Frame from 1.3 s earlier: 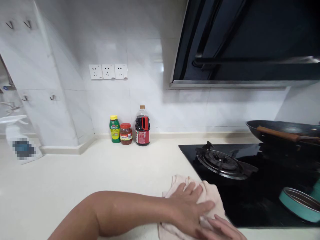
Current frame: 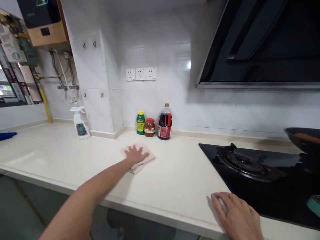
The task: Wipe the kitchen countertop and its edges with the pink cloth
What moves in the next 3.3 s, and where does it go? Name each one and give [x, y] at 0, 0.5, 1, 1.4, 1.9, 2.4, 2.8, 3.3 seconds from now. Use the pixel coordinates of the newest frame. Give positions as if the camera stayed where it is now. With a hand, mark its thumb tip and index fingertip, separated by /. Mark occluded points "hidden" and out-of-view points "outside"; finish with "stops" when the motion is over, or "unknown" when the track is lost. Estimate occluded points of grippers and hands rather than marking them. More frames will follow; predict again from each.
pink cloth: [138, 157] [208, 202] [130, 167] [81, 178] [164, 200] [179, 208] [167, 200] [221, 199]
left hand: [149, 153]/[141, 148] [236, 224]/[227, 195] [140, 164]/[137, 156] [94, 172]/[90, 164] [187, 213]/[177, 185] [172, 200]/[174, 182] [141, 186]/[143, 182] [141, 187]/[142, 181]
right hand: [215, 200]/[214, 197] [226, 195]/[221, 188] [219, 209]/[209, 198] [216, 204]/[215, 194] [217, 202]/[214, 193] [189, 198]/[185, 188] [151, 196]/[152, 182] [210, 193]/[210, 183]

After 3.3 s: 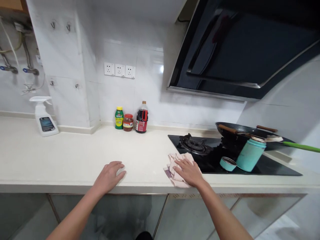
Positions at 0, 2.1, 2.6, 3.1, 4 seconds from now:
pink cloth: [181, 170] [170, 140] [182, 160] [201, 163] [174, 180]
right hand: [175, 167]/[175, 161] [165, 137]/[170, 135] [177, 158]/[177, 153] [197, 158]/[199, 154] [177, 183]/[176, 175]

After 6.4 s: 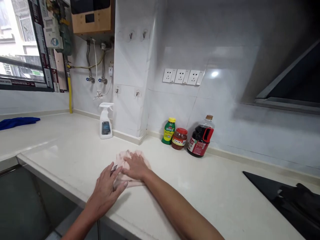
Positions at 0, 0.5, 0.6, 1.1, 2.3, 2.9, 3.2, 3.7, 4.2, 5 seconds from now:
pink cloth: [131, 167] [208, 188] [233, 203] [214, 204] outside [135, 225] [135, 224] outside outside outside
left hand: [124, 182]/[122, 168] [125, 185]/[124, 177] [126, 186]/[124, 178] [129, 185]/[126, 177] [129, 184]/[125, 177] [127, 182]/[125, 178] [125, 179]/[122, 177] [126, 178]/[121, 174] [130, 176]/[122, 173] [141, 205]/[140, 183]
right hand: [120, 171]/[125, 158] [200, 182]/[197, 175] [229, 197]/[223, 191] [198, 193]/[205, 186] outside outside/[127, 217] [126, 229]/[122, 215] outside outside outside/[162, 234]

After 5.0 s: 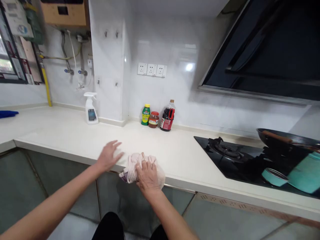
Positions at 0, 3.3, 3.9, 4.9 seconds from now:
pink cloth: [142, 171] [86, 158] [133, 169] [123, 165]
left hand: [123, 152]/[122, 143] [90, 173]/[98, 155] [143, 186]/[147, 166] [133, 176]/[136, 158]
right hand: [138, 183]/[136, 166] [189, 173]/[187, 166] [189, 167]/[188, 165] [198, 162]/[190, 162]

